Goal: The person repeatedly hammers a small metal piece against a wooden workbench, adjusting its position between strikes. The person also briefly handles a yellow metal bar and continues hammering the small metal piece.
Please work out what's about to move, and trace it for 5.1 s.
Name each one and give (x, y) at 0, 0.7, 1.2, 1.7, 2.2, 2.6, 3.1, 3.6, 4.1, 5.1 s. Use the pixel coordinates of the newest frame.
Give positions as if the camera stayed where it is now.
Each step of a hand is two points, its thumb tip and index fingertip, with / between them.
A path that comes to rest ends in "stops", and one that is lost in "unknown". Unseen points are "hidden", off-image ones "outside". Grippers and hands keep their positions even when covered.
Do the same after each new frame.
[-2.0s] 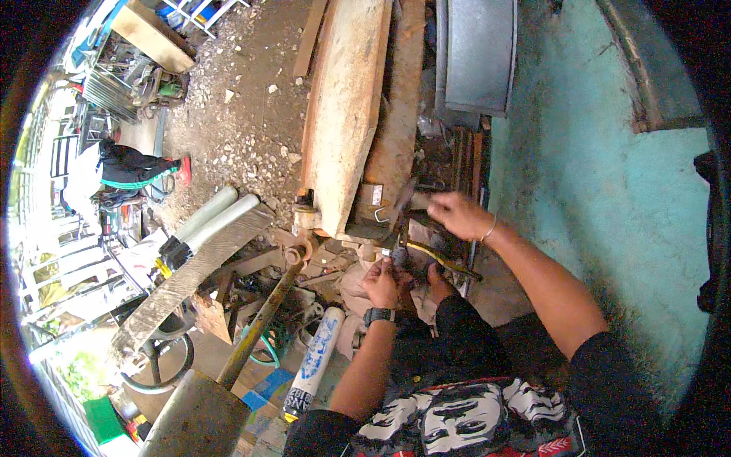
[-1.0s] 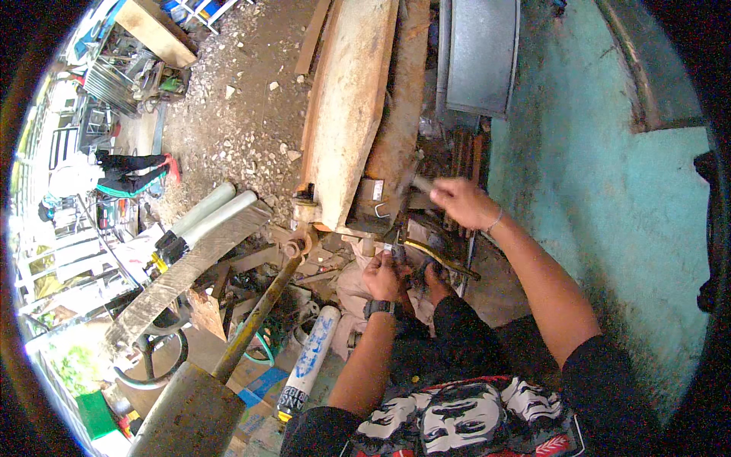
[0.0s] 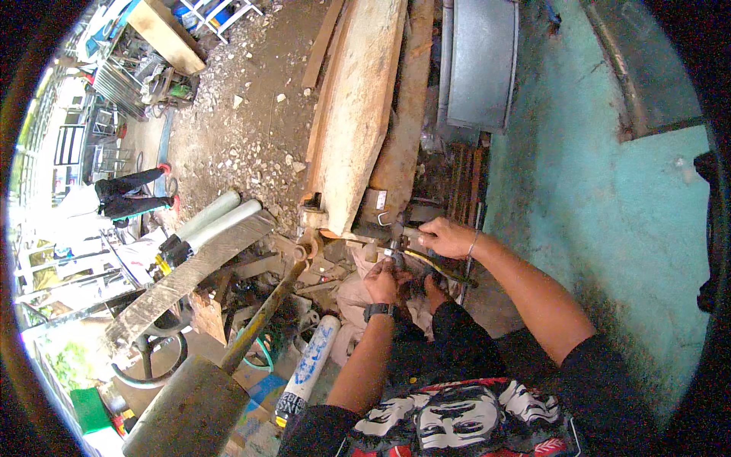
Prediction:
ball-peen hammer with wooden handle: (423, 235) (436, 267) (430, 338) (458, 413) outside outside outside hidden outside hidden
small bent metal strip: (388, 254) (390, 284) (378, 333) (397, 397) (327, 432) (288, 444) outside outside outside hidden
left hand: (386, 257)/(393, 260) (388, 300)/(382, 312) (370, 334)/(379, 344) (359, 413)/(371, 380) (286, 425)/(301, 389) (258, 439)/(256, 397) outside outside/(237, 430) outside unknown
right hand: (419, 233)/(424, 232) (405, 271)/(415, 248) (392, 341)/(407, 296) (463, 425)/(486, 362) outside/(438, 446) outside outside unknown

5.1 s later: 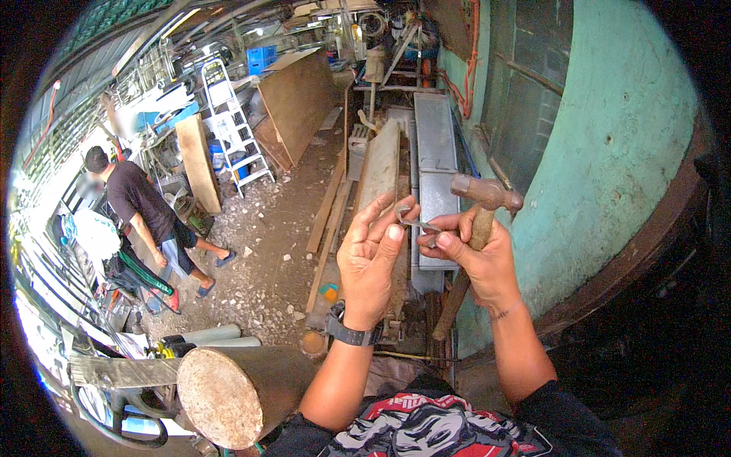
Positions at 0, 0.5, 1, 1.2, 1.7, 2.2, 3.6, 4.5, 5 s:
ball-peen hammer with wooden handle: (474, 249) (473, 250) (472, 250) (472, 248) (469, 249) (468, 251) (451, 239) (430, 280) (419, 256)
small bent metal strip: (416, 224) (415, 220) (406, 210) (406, 210) (408, 212) (408, 213) (401, 222) (393, 275) (393, 277)
left hand: (399, 227)/(392, 198) (400, 224)/(388, 198) (385, 213)/(374, 192) (385, 214)/(375, 193) (389, 213)/(377, 192) (391, 213)/(376, 187) (383, 223)/(380, 211) (398, 275)/(404, 278) (398, 276)/(403, 278)
right hand: (442, 234)/(460, 237) (441, 232)/(461, 237) (446, 228)/(465, 231) (445, 227)/(463, 230) (441, 227)/(462, 231) (439, 229)/(460, 235) (428, 223)/(441, 225) (411, 272)/(414, 273) (412, 261)/(414, 256)

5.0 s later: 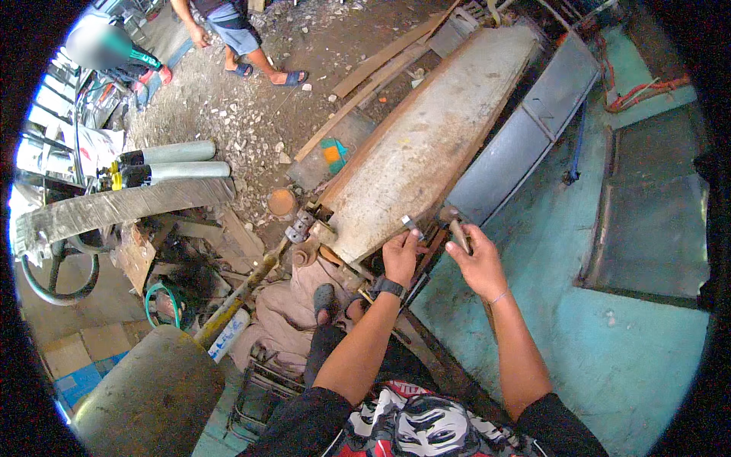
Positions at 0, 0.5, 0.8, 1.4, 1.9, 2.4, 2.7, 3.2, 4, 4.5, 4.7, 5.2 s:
ball-peen hammer with wooden handle: (464, 243) (438, 237) (439, 238) (438, 240) (478, 249) (509, 273) (529, 326) (540, 398) (509, 434) (504, 353) (508, 315) (485, 274)
small bent metal strip: (410, 225) (415, 229) (416, 228) (414, 225) (418, 211) (475, 225) (501, 284) (536, 362) (513, 408) (485, 311) (483, 269) (445, 243)
left hand: (417, 230)/(421, 234) (418, 230)/(420, 237) (418, 231)/(418, 237) (417, 231)/(416, 234) (427, 224)/(431, 235) (450, 251)/(457, 249) (464, 294)/(471, 248) (495, 379)/(510, 324) (460, 424)/(480, 382) (445, 327)/(458, 291) (447, 284)/(455, 248) (436, 258)/(431, 243)
right hand: (450, 244)/(457, 236) (433, 245)/(429, 217) (435, 245)/(431, 219) (434, 242)/(432, 217) (457, 232)/(461, 223) (510, 249)/(497, 241) (551, 309)/(530, 301) (577, 379)/(556, 351) (550, 421)/(549, 391) (524, 324)/(516, 297) (521, 279)/(511, 257) (479, 245)/(473, 232)

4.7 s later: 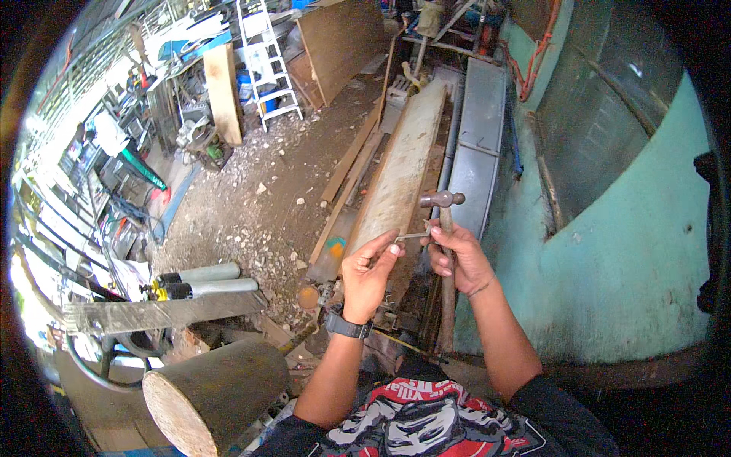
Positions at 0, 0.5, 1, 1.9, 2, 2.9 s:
ball-peen hammer with wooden handle: (448, 256) (435, 249) (428, 266) (420, 263) (420, 263) (395, 226)
small bent metal strip: (413, 235) (402, 242) (404, 260) stops
left hand: (396, 248)/(394, 232) (401, 253)/(396, 247) (404, 270)/(404, 267) (401, 268)/(402, 264) (401, 268)/(402, 264) (402, 263)/(416, 270)
right hand: (437, 230)/(431, 225) (420, 233)/(416, 230) (411, 256)/(410, 255) (406, 264)/(408, 260) (406, 264)/(409, 259) (389, 232)/(378, 220)

